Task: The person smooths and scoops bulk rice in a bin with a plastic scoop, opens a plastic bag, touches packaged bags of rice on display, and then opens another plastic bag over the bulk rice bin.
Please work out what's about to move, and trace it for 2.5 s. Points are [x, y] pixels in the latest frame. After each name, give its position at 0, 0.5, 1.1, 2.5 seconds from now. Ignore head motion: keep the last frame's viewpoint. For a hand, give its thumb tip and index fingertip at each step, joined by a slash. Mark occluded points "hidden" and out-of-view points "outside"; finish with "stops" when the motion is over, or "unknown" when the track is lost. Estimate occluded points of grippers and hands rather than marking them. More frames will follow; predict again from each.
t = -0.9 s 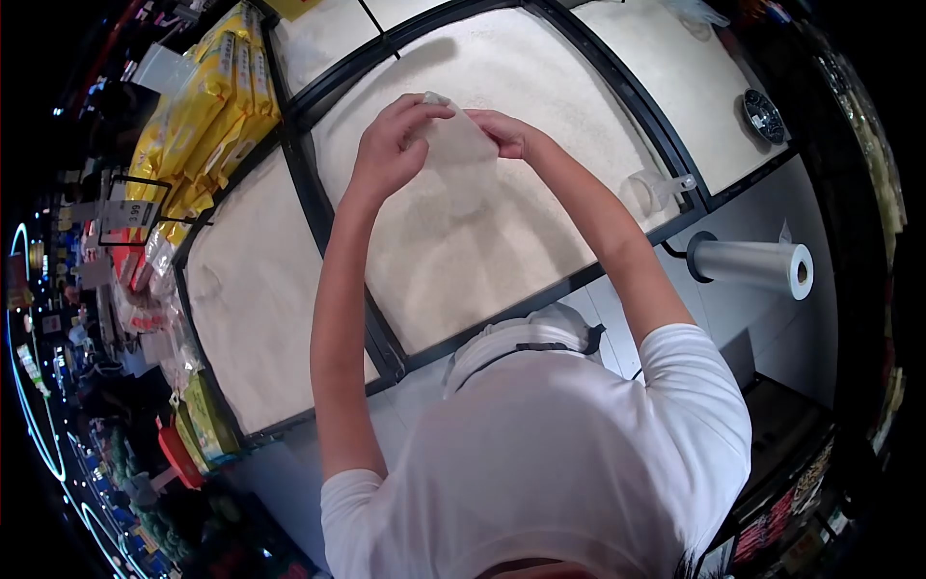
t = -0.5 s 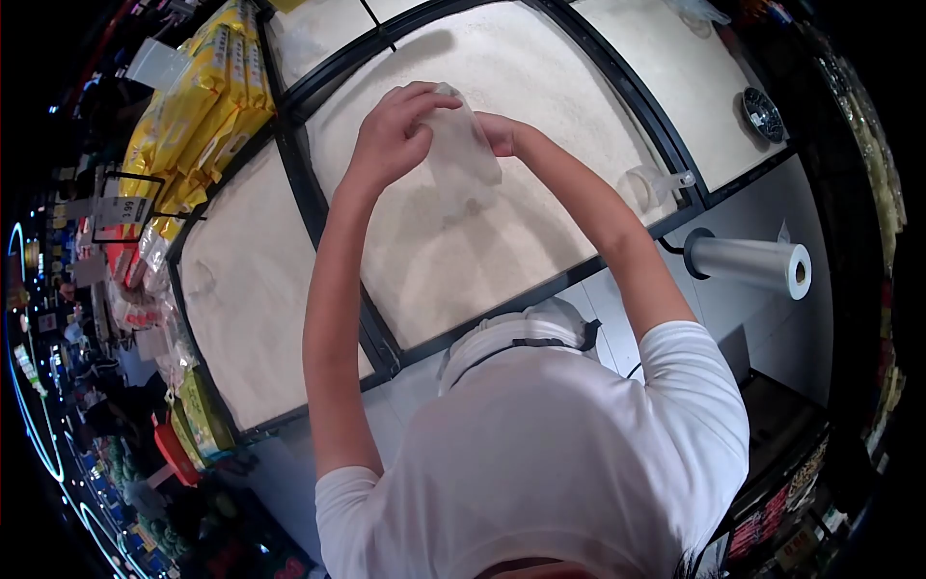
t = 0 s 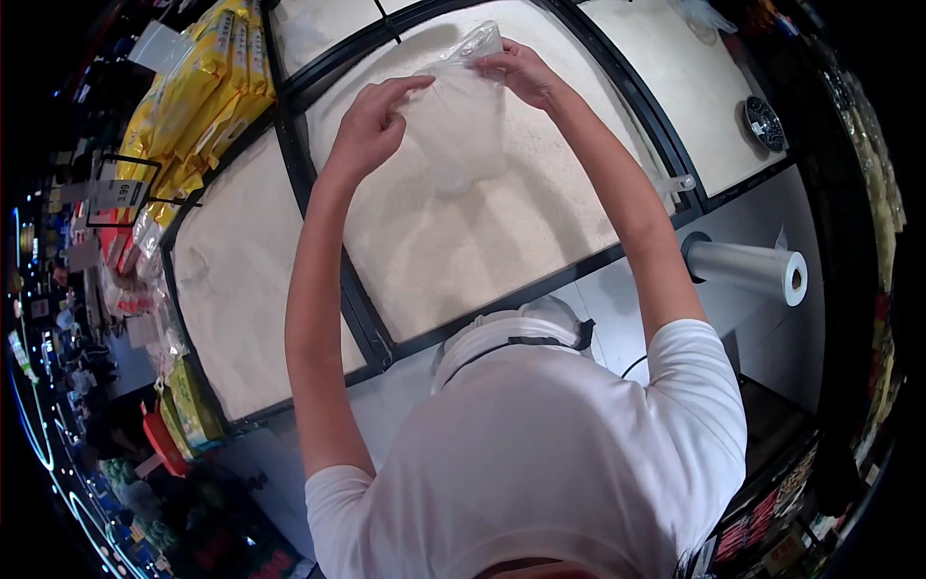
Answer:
clear plastic bag: [460, 111] [457, 103] [467, 82] [436, 88]
left hand: [388, 119]/[429, 81] [381, 121]/[379, 103] [357, 107]/[355, 101] [314, 85]/[314, 83]
right hand: [476, 60]/[470, 46] [492, 27]/[486, 28] [518, 7]/[520, 6] [551, 11]/[549, 12]

